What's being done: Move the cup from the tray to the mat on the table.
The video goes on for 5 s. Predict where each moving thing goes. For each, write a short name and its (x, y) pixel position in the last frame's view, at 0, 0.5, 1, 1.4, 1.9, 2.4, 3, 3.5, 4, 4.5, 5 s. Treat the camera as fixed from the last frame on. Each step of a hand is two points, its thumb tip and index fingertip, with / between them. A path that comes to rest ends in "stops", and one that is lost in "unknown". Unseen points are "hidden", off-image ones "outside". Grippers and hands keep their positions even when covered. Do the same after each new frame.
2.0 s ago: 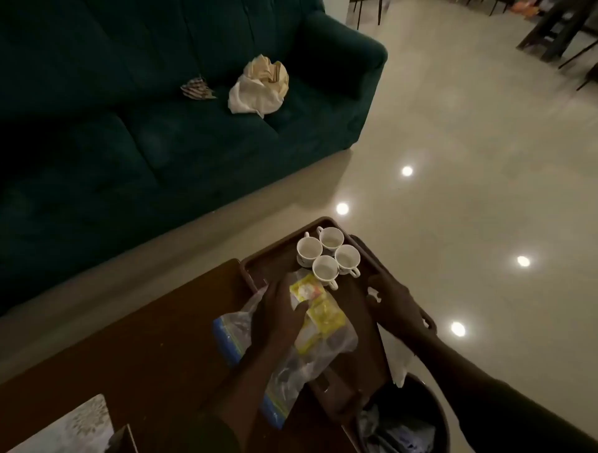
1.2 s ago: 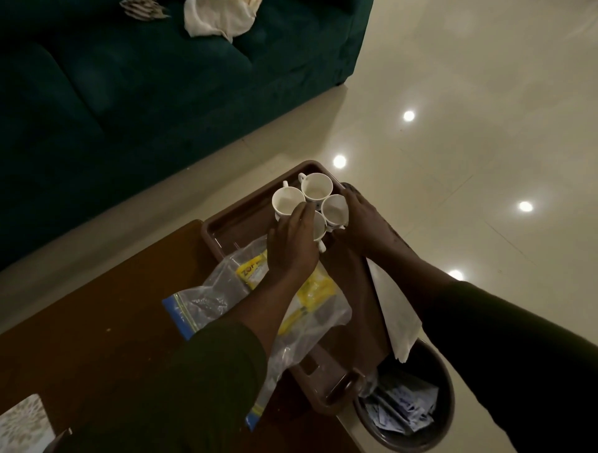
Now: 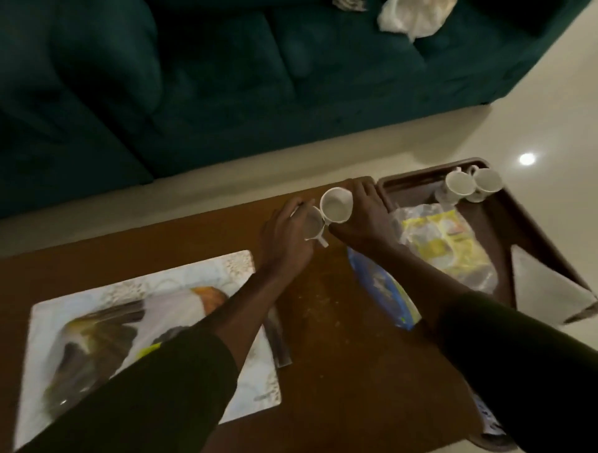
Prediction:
white cup: (312, 223) (123, 308) (112, 351) (110, 358) (100, 358) (109, 356) (113, 328) stops
white cup: (336, 205) (156, 283) (154, 336) (155, 340) (167, 341) (154, 356) (146, 322) (148, 319) stops
left hand: (314, 238)/(310, 202) (138, 323)/(124, 288) (123, 363)/(114, 325) (97, 376)/(121, 331) (109, 378)/(96, 338) (119, 371)/(104, 336) (126, 341)/(104, 310) (126, 339)/(98, 304) (88, 290)/(66, 261) (314, 224)/(296, 189) (426, 216)/(410, 174)
right hand: (326, 226)/(340, 195) (159, 308)/(158, 263) (140, 358)/(165, 309) (181, 343)/(138, 332) (165, 370)/(170, 310) (147, 379)/(154, 324) (136, 342)/(148, 303) (137, 341)/(150, 297) (167, 265)/(185, 233) (380, 226)/(380, 214) (492, 214)/(496, 200)

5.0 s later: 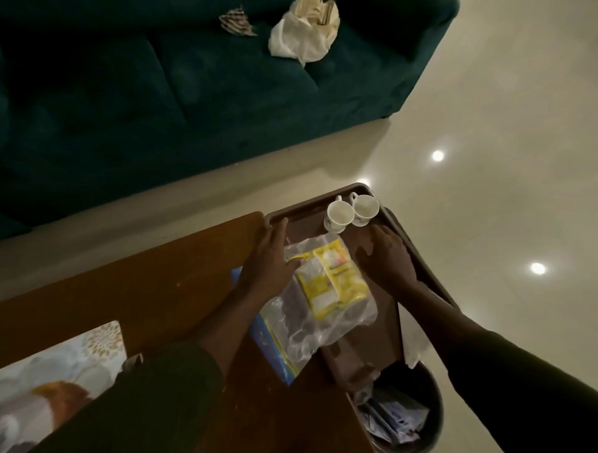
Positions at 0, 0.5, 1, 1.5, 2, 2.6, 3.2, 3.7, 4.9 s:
white cup: (339, 215) (343, 212) (347, 215) (247, 232) (69, 364) outside outside outside outside
white cup: (365, 208) (362, 205) (368, 217) (275, 222) (120, 326) outside outside outside outside
left hand: (303, 257)/(284, 215) (353, 233)/(335, 190) (354, 227)/(345, 198) (261, 247)/(238, 210) (72, 383)/(31, 342) outside outside outside outside
right hand: (362, 248)/(365, 233) (352, 216)/(363, 189) (356, 228)/(370, 208) (261, 248)/(273, 210) (94, 365)/(98, 322) outside outside outside outside

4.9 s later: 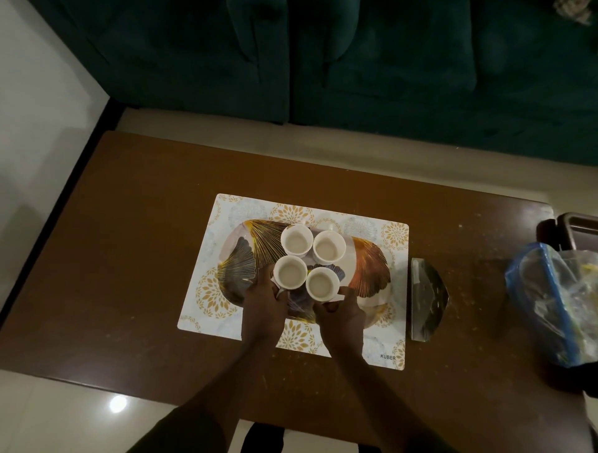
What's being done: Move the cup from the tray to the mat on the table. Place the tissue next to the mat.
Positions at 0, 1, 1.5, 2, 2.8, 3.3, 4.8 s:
folded white tissue: outside outside outside outside outside outside (430, 292)
left hand: (287, 289)/(277, 261) (352, 234)/(332, 213) (540, 269)/(524, 240) outside outside outside (419, 273)/(435, 257)
right hand: (314, 301)/(334, 289) (400, 244)/(402, 237) outside outside outside outside (443, 299)/(451, 282)

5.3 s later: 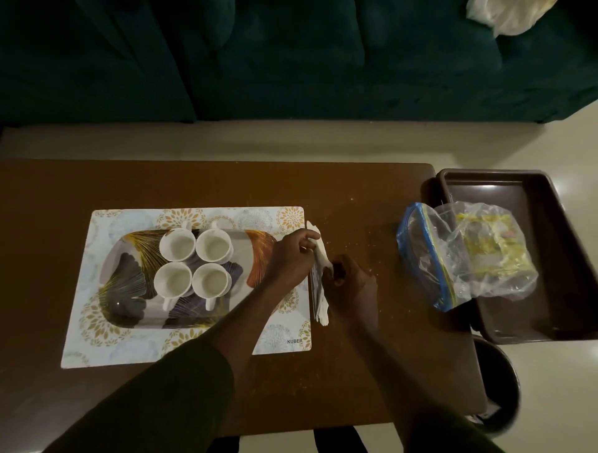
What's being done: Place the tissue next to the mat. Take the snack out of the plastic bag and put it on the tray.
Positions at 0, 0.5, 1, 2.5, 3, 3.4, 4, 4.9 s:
folded white tissue: (320, 271) (320, 283) (329, 259) stops
clear zip bag with blue seal: (467, 253) (467, 253) (467, 253) (570, 204) (474, 248) (463, 258) (470, 268) (472, 265)
yellow Zoff snack packet: (491, 243) (491, 243) (491, 243) (507, 214) (442, 257) (414, 267) (405, 247) (465, 228)
left hand: (304, 251)/(320, 236) (309, 244)/(323, 233) (373, 219)/(384, 211) (519, 189)/(529, 161) (436, 227)/(448, 202) (429, 240)/(448, 208) (439, 239)/(446, 204) (443, 226)/(434, 186)
right hand: (327, 269)/(328, 264) (322, 267)/(331, 261) (432, 237)/(427, 233) outside (493, 197)/(510, 190) (420, 237)/(414, 241) (395, 270)/(414, 256) (476, 214)/(468, 209)

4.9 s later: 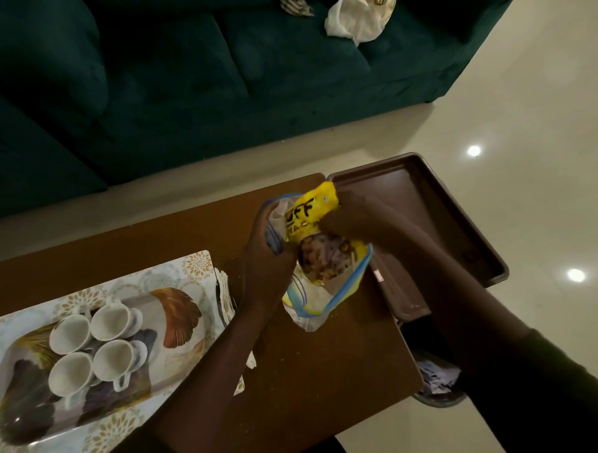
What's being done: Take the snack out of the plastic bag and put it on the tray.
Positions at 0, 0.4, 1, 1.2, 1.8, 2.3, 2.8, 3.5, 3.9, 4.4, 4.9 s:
clear zip bag with blue seal: (316, 271) (309, 250) (340, 233) (344, 230) (330, 232) (313, 239) (319, 244) (314, 231) (326, 216) (343, 221) (352, 219)
yellow Zoff snack packet: (320, 234) (380, 213) (406, 259) stops
yellow Zoff snack packet: hidden (308, 253) (332, 240) (334, 236) (323, 239) (322, 238) (321, 238) (367, 181) (414, 196) (441, 233) (434, 239)
left hand: (295, 239)/(278, 206) (288, 234)/(276, 192) (320, 220)/(306, 179) (323, 216)/(312, 175) (308, 215)/(305, 173) (299, 225)/(295, 183) (301, 222)/(289, 186) (298, 221)/(288, 184) (306, 205)/(291, 166) (323, 212)/(317, 175) (339, 211)/(335, 177)
right hand: (319, 220)/(320, 215) (392, 215)/(374, 206) (415, 246)/(414, 247) (407, 242)/(420, 230) (319, 231)/(314, 238) (293, 244)/(298, 256) (300, 222)/(304, 219) (371, 177)/(355, 170) (417, 190)/(402, 191) (441, 228)/(436, 224) (439, 234)/(448, 218)

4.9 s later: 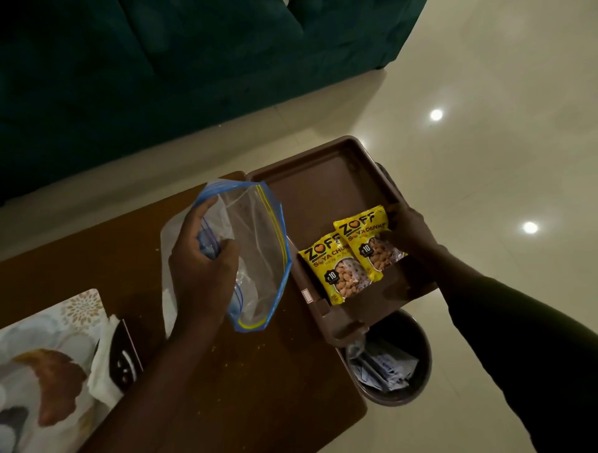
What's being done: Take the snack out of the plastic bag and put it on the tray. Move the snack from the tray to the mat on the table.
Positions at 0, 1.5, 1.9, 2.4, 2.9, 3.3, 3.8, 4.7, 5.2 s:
clear zip bag with blue seal: (238, 254) (183, 334) (163, 329) (187, 339) (201, 338) (231, 351) (239, 334) (418, 364) (381, 354)
left hand: (226, 240)/(214, 196) (139, 327)/(130, 306) (106, 370)/(112, 292) (136, 336)/(112, 320) (160, 315)/(139, 311) (233, 339)/(231, 323) (203, 302)/(271, 321) (353, 363)/(352, 360) (368, 360)/(369, 362)
right hand: (380, 233)/(389, 213) (213, 334)/(242, 290) (212, 316)/(209, 302) (228, 322)/(248, 294) (255, 294)/(255, 308) (270, 316)/(256, 324) (192, 404)/(225, 336) (414, 387)/(425, 368) (400, 359)/(406, 342)

